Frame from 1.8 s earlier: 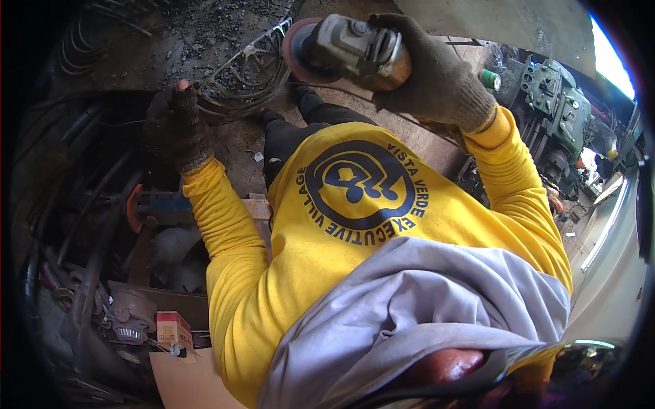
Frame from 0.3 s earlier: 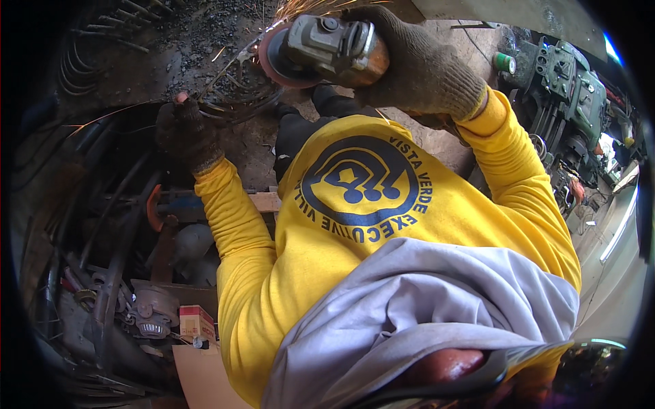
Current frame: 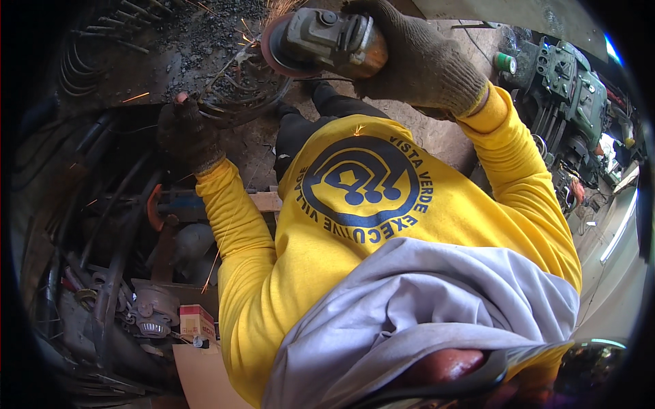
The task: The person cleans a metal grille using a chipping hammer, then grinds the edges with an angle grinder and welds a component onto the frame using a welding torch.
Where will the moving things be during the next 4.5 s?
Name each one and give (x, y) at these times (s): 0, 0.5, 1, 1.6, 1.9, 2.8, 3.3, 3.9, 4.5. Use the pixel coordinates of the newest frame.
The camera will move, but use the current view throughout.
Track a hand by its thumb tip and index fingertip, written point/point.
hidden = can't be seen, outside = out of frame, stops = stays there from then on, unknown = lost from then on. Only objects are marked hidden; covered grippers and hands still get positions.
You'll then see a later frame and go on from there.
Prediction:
orange angle grinder: (350, 51) (360, 73) (347, 75) (347, 75) (348, 75) (337, 63) (340, 40) (328, 44) (359, 63)
left hand: (181, 93)/(189, 108) (181, 103)/(184, 113) (196, 104)/(175, 105) (214, 103)/(178, 103) (204, 108)/(168, 105) (186, 101)/(176, 100) (191, 100)/(173, 97) (185, 100)/(184, 106) (185, 86)/(194, 96)
right hand: (360, 78)/(360, 10) (365, 111)/(354, 30) (352, 117)/(343, 33) (350, 114)/(343, 31) (347, 115)/(344, 31) (351, 97)/(355, 15) (353, 73)/outside (349, 73)/outside (366, 96)/(363, 22)

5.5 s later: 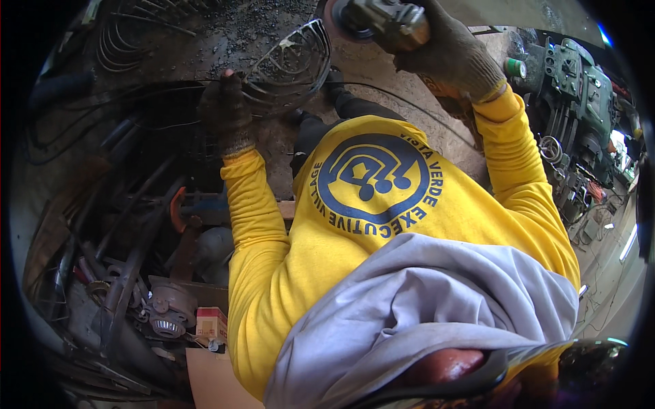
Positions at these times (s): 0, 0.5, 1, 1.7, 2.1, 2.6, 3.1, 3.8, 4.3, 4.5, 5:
orange angle grinder: (403, 31) (431, 53) (421, 52) (450, 62) (441, 59) outside (337, 49) (131, 247) (92, 137) (104, 115) (121, 108)
curved metal wire grille: (288, 70) (234, 129) (166, 137) (249, 153) stops
left hand: (231, 68)/(239, 83) (144, 156)/(156, 158) (72, 152)/(79, 148) (68, 85)/(68, 91) (215, 131)/(158, 146) (419, 75)/(388, 44) (342, 87)/(308, 62) (178, 200)/(167, 202) (134, 149)/(129, 152) (139, 135)/(133, 137) (143, 127)/(130, 136)
right hand: (411, 62)/(421, 2) (418, 50)/(418, 6) (411, 53)/(411, 8) (439, 61)/(447, 14) (435, 57)/(440, 9) unknown

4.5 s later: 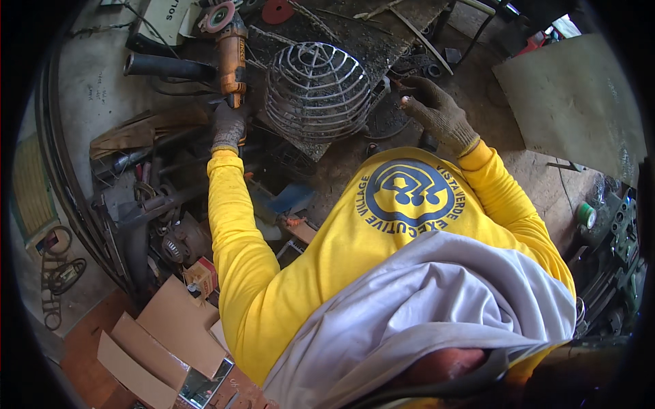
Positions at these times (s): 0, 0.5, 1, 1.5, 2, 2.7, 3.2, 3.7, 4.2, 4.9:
curved metal wire grille: (318, 91) (318, 91) (318, 91) (318, 91) (322, 93) (318, 85) (352, 68) (352, 80) (400, 77) (398, 73)
left hand: (247, 102)/(241, 103) (252, 98)/(240, 102) (249, 103)/(230, 104) (250, 111)/(227, 113) (269, 121)/(275, 114) (257, 112)/(290, 79) (253, 109)/(277, 73) (275, 141)/(264, 123) (312, 140)/(287, 127) (301, 139)/(289, 129)
right hand: (404, 99)/(403, 81) (406, 85)/(403, 74) (411, 76)/(404, 72) (397, 77)/(395, 70) (342, 51)/(333, 55) (365, 34)/(329, 43) (379, 55)/(344, 58) (396, 53)/(372, 51) (421, 41)/(380, 50) (416, 45)/(380, 49)

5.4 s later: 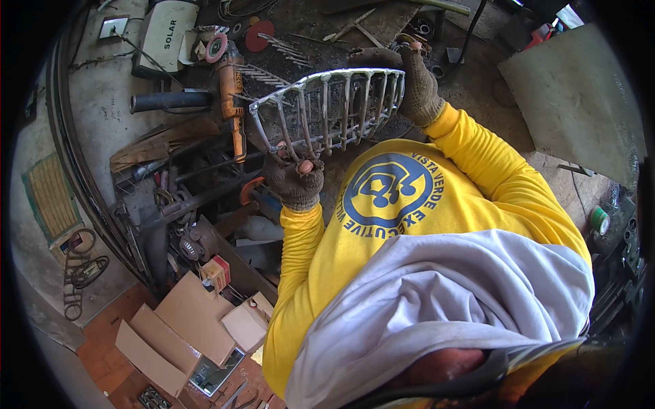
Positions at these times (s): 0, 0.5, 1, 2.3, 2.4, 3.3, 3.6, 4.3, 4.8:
curved metal wire grille: (327, 112) (310, 109) (301, 109) (324, 100) (323, 100) (319, 99) (320, 98) (323, 92) (320, 92)
left hand: (306, 154)/(283, 142) (274, 154)/(254, 140) (288, 148)/(257, 147) (290, 129)/(317, 111) (290, 128)/(317, 110) (294, 128)/(321, 102) (291, 140)/(314, 121) (292, 139)/(305, 129) (291, 131)/(308, 119)
right hand: (410, 45)/(367, 55) (406, 44)/(356, 60) (389, 74)/(375, 53) (378, 100)/(370, 66) (378, 103)/(369, 68) (369, 121)/(362, 73) (373, 124)/(349, 76) (371, 110)/(343, 68) (356, 116)/(337, 68)

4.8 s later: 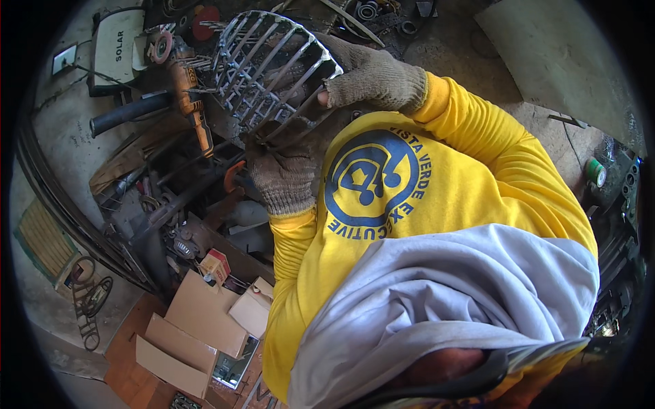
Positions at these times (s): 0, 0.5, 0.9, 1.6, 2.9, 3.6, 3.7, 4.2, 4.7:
curved metal wire grille: (274, 77) (267, 84) (266, 86) (257, 87) (271, 89) (249, 160) (255, 168) (251, 154) (238, 145)
welding electrode holder with cable: hidden hidden hidden hidden hidden outside outside (423, 12) outside
left hand: (251, 125)/(267, 108) (223, 146)/(241, 130) (220, 161)/(234, 134) (227, 163)/(233, 130) (237, 161)/(239, 140) (238, 225)/(236, 203) (241, 227)/(239, 207) (244, 206)/(244, 184) (233, 181)/(232, 169)
right hand: (318, 103)/(291, 45) (315, 110)/(285, 62) (318, 104)/(292, 65) (317, 119)/(294, 74) unknown

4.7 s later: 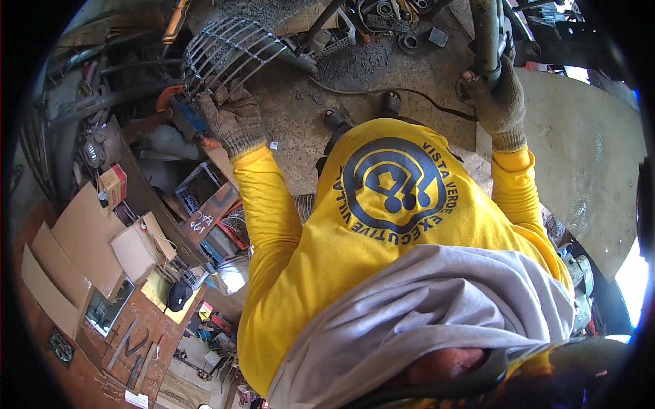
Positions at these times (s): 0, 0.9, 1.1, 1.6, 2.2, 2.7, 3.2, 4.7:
curved metal wire grille: (231, 57) (241, 58) (241, 57) (238, 54) (233, 52) (242, 37) (241, 41) (239, 44)
welding electrode holder with cable: (487, 39) (481, 45) (479, 47) (482, 38) (483, 36) (478, 65) (460, 69) (464, 83)
left hand: (201, 96)/(207, 81) (210, 94)/(218, 82) (208, 93)/(219, 83) (196, 85)/(206, 72) (196, 88)/(222, 67) (196, 70)/(210, 56) (192, 78)/(210, 60) (194, 86)/(213, 69)
right hand: (463, 74)/(479, 57) (462, 78)/(478, 57) (460, 79)/(478, 57) (457, 68)/(469, 55) (461, 66)/(470, 60) (453, 95)/(453, 72) (433, 100)/(437, 81) (439, 111)/(440, 90)

